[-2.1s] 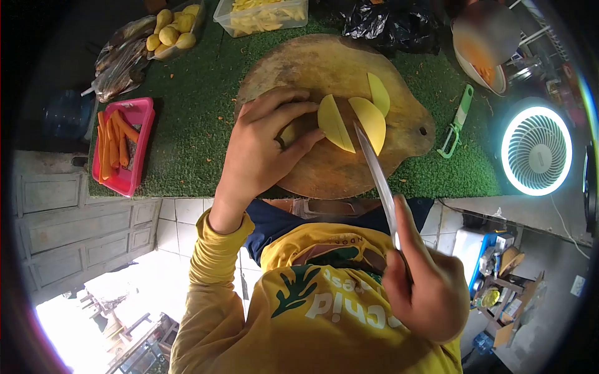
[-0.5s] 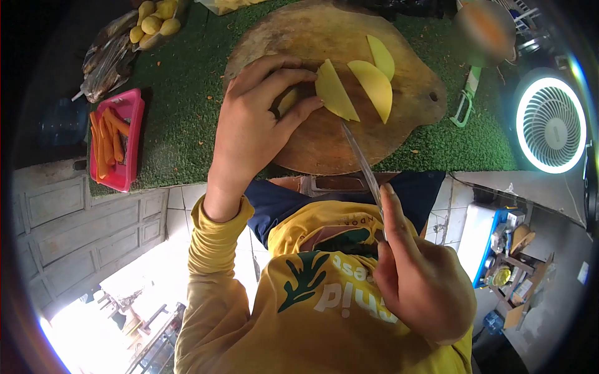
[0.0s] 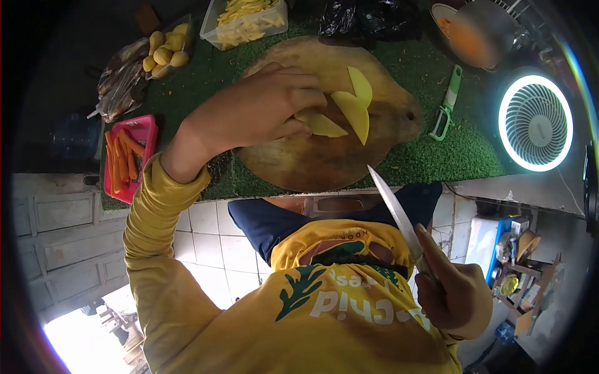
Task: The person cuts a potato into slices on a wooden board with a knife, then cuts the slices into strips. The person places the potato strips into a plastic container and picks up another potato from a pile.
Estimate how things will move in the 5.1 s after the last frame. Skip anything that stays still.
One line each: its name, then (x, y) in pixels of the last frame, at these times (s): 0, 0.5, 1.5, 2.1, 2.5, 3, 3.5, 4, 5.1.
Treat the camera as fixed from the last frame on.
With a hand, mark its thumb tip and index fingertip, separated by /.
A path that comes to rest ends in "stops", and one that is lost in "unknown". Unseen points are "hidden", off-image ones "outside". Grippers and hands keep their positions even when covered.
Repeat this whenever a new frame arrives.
kitchen knife: (408, 234) (417, 228) (428, 215) (428, 220) (429, 223) (422, 222) (353, 153) (341, 144) (375, 192)
potato slice: (320, 123) (309, 120) outside hidden hidden hidden hidden hidden hidden
potato slice: (354, 114) (354, 114) (354, 114) (354, 114) (357, 119) (323, 125) (328, 122) stops
left hand: (307, 131)/(320, 105) (301, 134)/(303, 115) outside outside (333, 121)/(366, 110) (302, 138)/(321, 116) (322, 142)/(311, 100) (323, 142)/(311, 101) (316, 132)/(311, 102)
right hand: (427, 280)/(423, 226) (427, 272)/(427, 217) (441, 257)/(436, 210) (438, 258)/(437, 214) (435, 265)/(438, 216) (431, 257)/(432, 207) (355, 199)/(362, 142) (342, 197)/(355, 137) (379, 245)/(378, 172)

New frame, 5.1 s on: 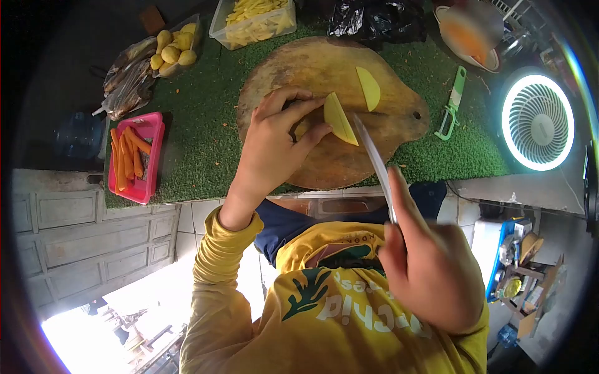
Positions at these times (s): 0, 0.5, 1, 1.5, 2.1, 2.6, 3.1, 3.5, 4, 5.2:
kitchen knife: (386, 187) (350, 144) (345, 144) (365, 194) (414, 236) (438, 224) (434, 200) (442, 194) (443, 194) (457, 185)
potato slice: (338, 120) (337, 118) (336, 116) (339, 118) (342, 124) (337, 118) (283, 33) outside hidden hidden
left hand: (325, 130)/(321, 100) (322, 129)/(315, 104) (323, 129)/(318, 105) (323, 129)/(320, 98) (331, 130)/(339, 107) (326, 131)/(331, 111) (279, 43)/(274, 30) outside outside outside
right hand: (389, 240)/(388, 167) (357, 182)/(354, 129) (351, 195)/(350, 137) (367, 249)/(366, 181) (424, 279)/(423, 220) (441, 265)/(444, 206) (446, 246)/(442, 195) (452, 231)/(445, 181) (452, 229)/(448, 181) (458, 219)/(459, 173)

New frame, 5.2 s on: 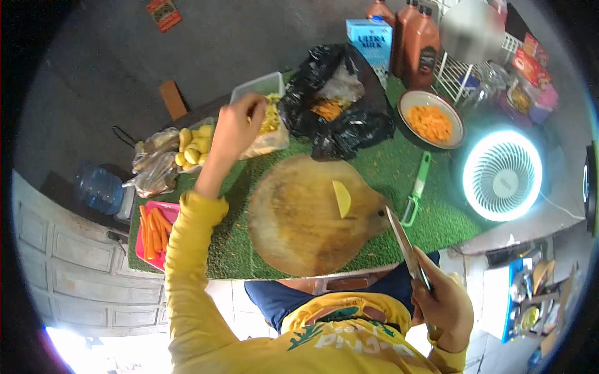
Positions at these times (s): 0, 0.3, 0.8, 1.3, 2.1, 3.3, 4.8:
kitchen knife: (413, 262) (394, 251) (391, 254) (374, 256) (369, 261) (330, 236) (330, 245)
small potato slice: (342, 198) (344, 200) (331, 202) (326, 219) (315, 211) (321, 208) (322, 209)
left hand: (265, 106)/(265, 102) (340, 206)/(350, 185) (325, 209)/(330, 194) (313, 227)/(316, 216) (308, 220)/(309, 201) (316, 224)/(309, 199) (314, 225)/(308, 202)
right hand: (414, 287)/(416, 251) (392, 275)/(397, 238) (392, 280)/(396, 245) (378, 284)/(379, 249) (372, 282)/(373, 246) (330, 265)/(333, 225) (333, 277)/(336, 233)

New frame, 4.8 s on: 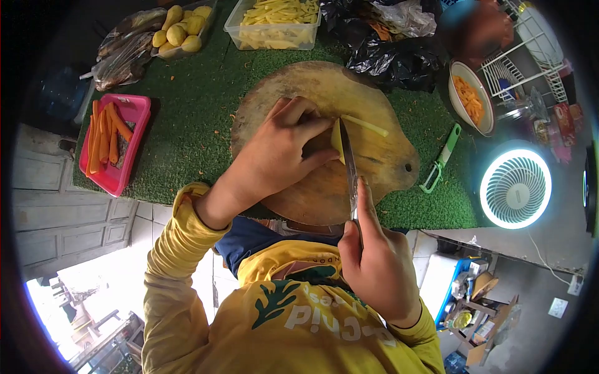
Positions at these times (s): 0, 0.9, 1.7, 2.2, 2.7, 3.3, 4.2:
kitchen knife: (354, 192) (345, 203) (409, 264) (413, 251) (418, 244) (417, 238) (422, 240)
small potato slice: (338, 138) (339, 138) (344, 144) (340, 140) outside hidden hidden
left hand: (328, 156)/(331, 124) (328, 154)/(328, 125) (327, 142)/(351, 135) (326, 142)/(344, 133) outside outside outside
right hand: (345, 234)/(367, 177) (331, 258)/(357, 203) (406, 298)/(418, 253) (412, 286)/(418, 244) (418, 274)/(425, 235) (420, 269)/(422, 229) (423, 266)/(426, 229)

